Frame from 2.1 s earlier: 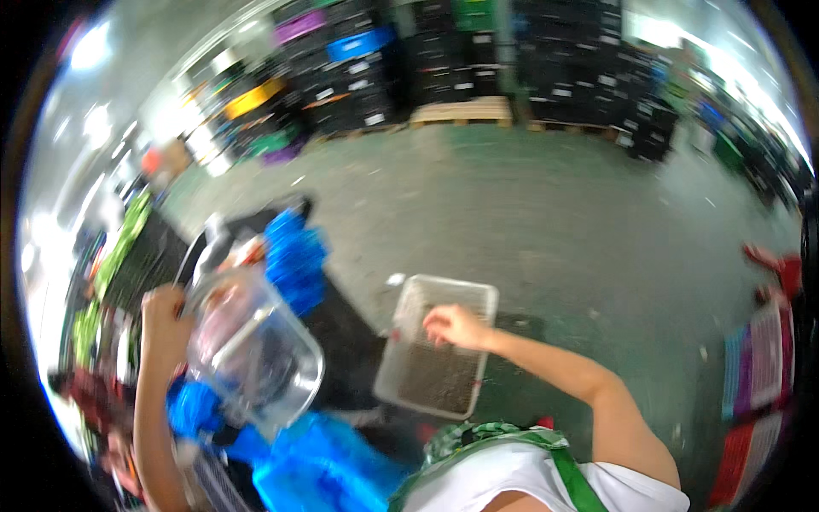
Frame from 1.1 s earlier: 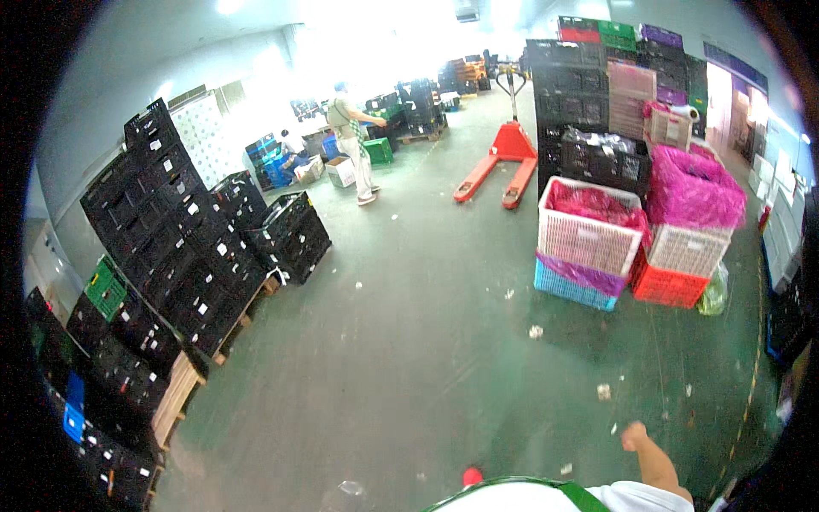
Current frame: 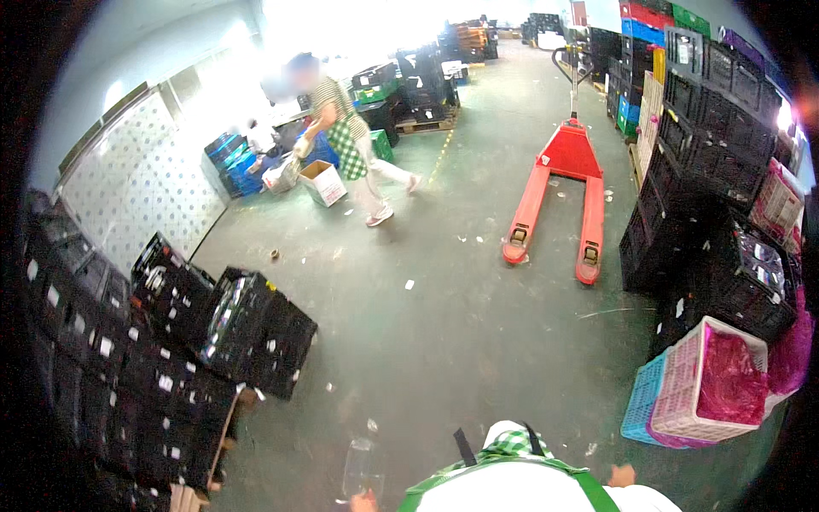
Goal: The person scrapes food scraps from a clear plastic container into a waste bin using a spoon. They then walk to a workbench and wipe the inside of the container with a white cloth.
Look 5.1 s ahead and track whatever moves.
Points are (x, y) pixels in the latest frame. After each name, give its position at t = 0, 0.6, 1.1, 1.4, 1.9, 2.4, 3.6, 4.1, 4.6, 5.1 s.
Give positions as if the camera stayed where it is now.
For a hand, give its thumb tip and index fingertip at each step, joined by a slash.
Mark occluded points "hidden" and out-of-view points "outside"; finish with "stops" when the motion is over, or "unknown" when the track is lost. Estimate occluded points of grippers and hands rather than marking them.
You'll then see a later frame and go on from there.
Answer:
clear divided food container: (363, 467) (386, 264) (418, 179) (431, 158) (461, 118) (478, 94) (483, 72) (482, 66) (477, 64) (473, 60)
metal spoon: hidden hidden (403, 185) (419, 162) hidden hidden (480, 71) hidden hidden hidden
left hand: (373, 486)/(371, 494) (393, 269)/(391, 279) (409, 186)/(409, 187) (429, 162)/(430, 162) (462, 119)/(460, 121) (477, 93)/(476, 95) (483, 71)/(484, 72) (481, 65)/(481, 66) (478, 64)/(478, 64) (474, 60)/(474, 60)
right hand: (606, 478)/(612, 469) (527, 173)/(531, 177) (540, 191)/(543, 195) (534, 128)/(535, 130) (540, 126)/(542, 129) (537, 88)/(537, 90) (522, 63)/(523, 64) (524, 70)/(525, 70) (510, 56)/(511, 57) (506, 60)/(507, 61)

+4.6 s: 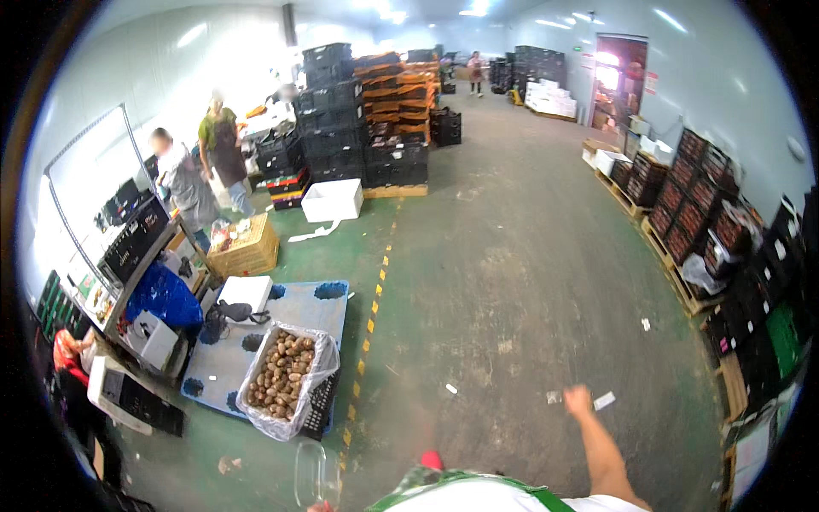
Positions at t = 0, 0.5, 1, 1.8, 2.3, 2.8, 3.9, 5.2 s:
clear divided food container: (317, 475) (319, 324) (307, 275) (271, 226) (270, 189) (266, 169) (240, 163) (255, 180)
metal spoon: hidden hidden hidden hidden (257, 195) (251, 174) (228, 165) (254, 178)
left hand: (318, 501)/(322, 500) (316, 350)/(318, 350) (312, 287)/(314, 288) (272, 231)/(272, 234) (266, 192)/(266, 194) (261, 171)/(260, 173) (234, 164)/(233, 166) (251, 180)/(251, 180)
right hand: (567, 400)/(572, 404) (515, 317)/(518, 320) (413, 207)/(414, 209) (380, 219)/(385, 221) (336, 184)/(336, 184) (319, 174)/(322, 175) (254, 143)/(255, 143) (267, 186)/(267, 184)

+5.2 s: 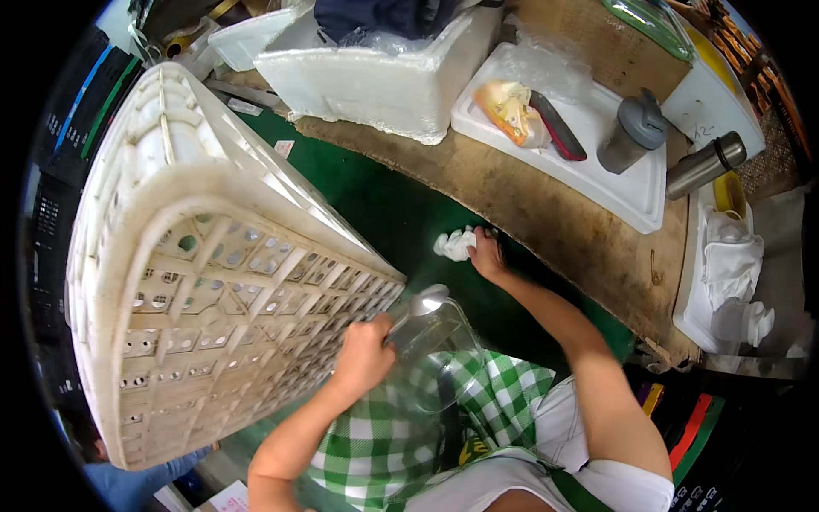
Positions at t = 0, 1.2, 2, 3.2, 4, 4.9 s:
clear divided food container: (433, 355) (564, 229) (598, 228) stops
metal spoon: (420, 306) hidden (517, 186) (457, 279) (432, 278) (408, 282)
white wiping cloth: (456, 243) (702, 365) (711, 358) (483, 338) (488, 312) (482, 323)
left hand: (391, 345)/(390, 337) (500, 226)/(501, 222) (544, 214)/(527, 231) (462, 328)/(463, 321) (446, 316)/(449, 319) (433, 315)/(429, 316)
right hand: (477, 251)/(483, 236) (697, 367)/(712, 354) (719, 335)/(729, 344) (524, 316)/(523, 311) (518, 318)/(523, 313) (519, 319)/(531, 311)

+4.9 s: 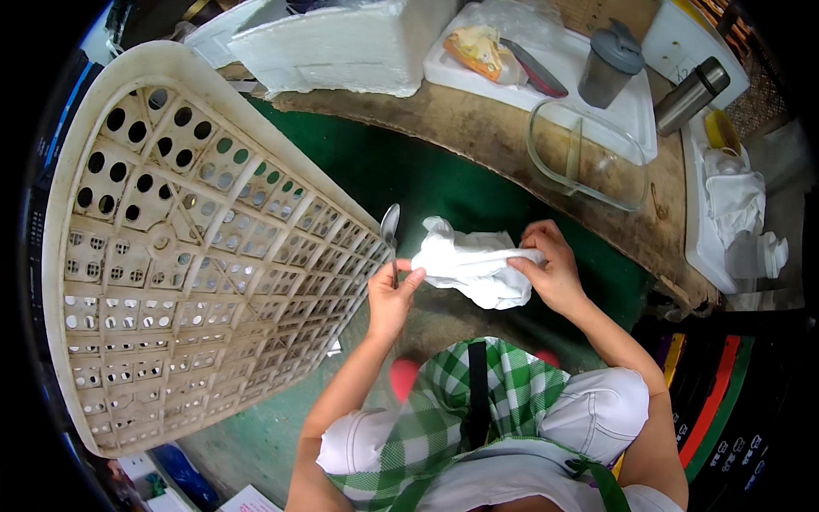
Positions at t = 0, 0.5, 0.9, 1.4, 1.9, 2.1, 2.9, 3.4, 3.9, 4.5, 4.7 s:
metal spoon: (390, 234) (415, 213) (456, 231) (444, 220) (472, 194) (466, 169) (526, 110) (535, 120) (531, 116) (523, 112) (527, 119)
white wiping cloth: (473, 265) (482, 281) (477, 289) (458, 268) (566, 219) (620, 164) (558, 155) (567, 155) (563, 175) (608, 165) (619, 147)
left hand: (421, 267)/(417, 270) (440, 260)/(435, 242) (460, 270)/(463, 269) (448, 256)/(457, 257) (459, 222)/(486, 239) (473, 201)/(481, 216) (539, 135)/(527, 142) (541, 140)/(531, 149) (541, 138)/(532, 143) (535, 143)/(525, 146) (532, 144)/(524, 145)
right hand: (515, 261)/(527, 251) (500, 247)/(511, 242) (481, 245)/(492, 236) (475, 292)/(462, 266) (577, 236)/(580, 197) (623, 184)/(626, 148) (559, 151)/(556, 144) (565, 151)/(557, 149) (560, 160)/(558, 156) (613, 175)/(611, 170) (622, 148)/(615, 134)

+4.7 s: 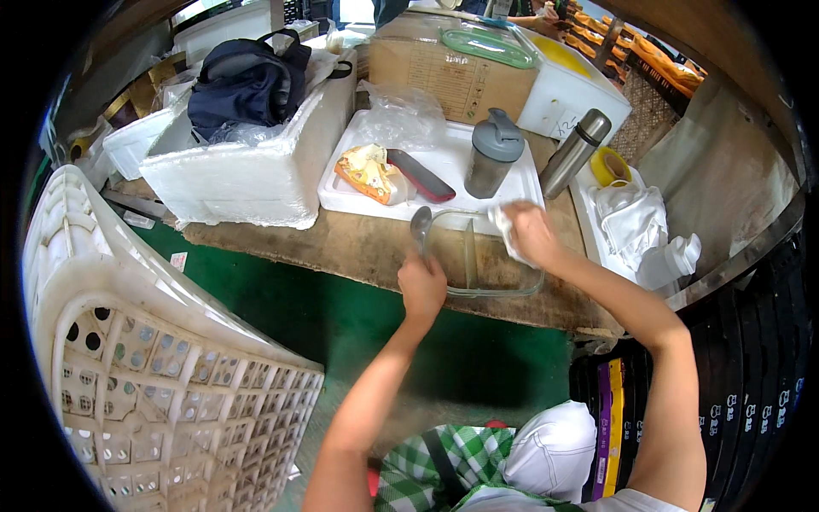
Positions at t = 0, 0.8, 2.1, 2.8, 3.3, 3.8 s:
clear divided food container: (484, 252) (490, 258) (497, 264) (498, 256) stops
metal spoon: (421, 232) (424, 235) (432, 236) (435, 240) stops
white wiping cloth: (511, 233) (538, 238) (543, 320) (454, 257) (463, 259) (454, 226)
left hand: (429, 255)/(422, 257) (438, 259)/(431, 261) (441, 259)/(433, 265) (450, 253)/(439, 258) (446, 252)/(436, 252) (449, 255)/(441, 263)
right hand: (514, 233)/(505, 222) (537, 237)/(542, 230) (547, 302)/(543, 303) (450, 251)/(451, 243) (463, 246)/(459, 238) (456, 247)/(459, 245)

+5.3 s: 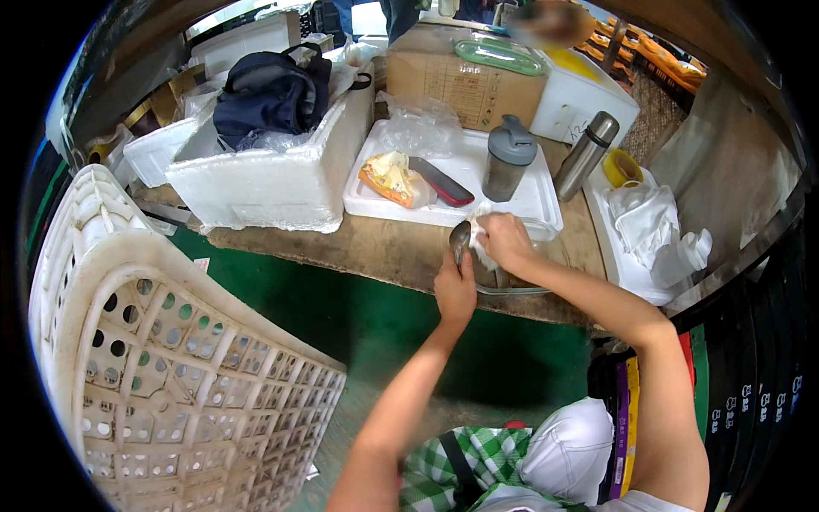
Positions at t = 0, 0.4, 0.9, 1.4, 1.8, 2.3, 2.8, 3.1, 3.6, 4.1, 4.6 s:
white wiping cloth: (480, 234) (491, 283) (535, 250) (517, 282) (511, 240) (543, 277) (486, 276) (486, 275) (486, 277) (515, 251) (534, 293)
right hand: (479, 246)/(481, 241) (476, 268)/(475, 264) (538, 241)/(534, 234) (528, 289)/(519, 283) (514, 260)/(512, 256) (528, 252)/(528, 249) (474, 250)/(476, 248) (476, 258)/(475, 259) (486, 256)/(478, 251) (521, 259)/(510, 252) (520, 289)/(515, 284)

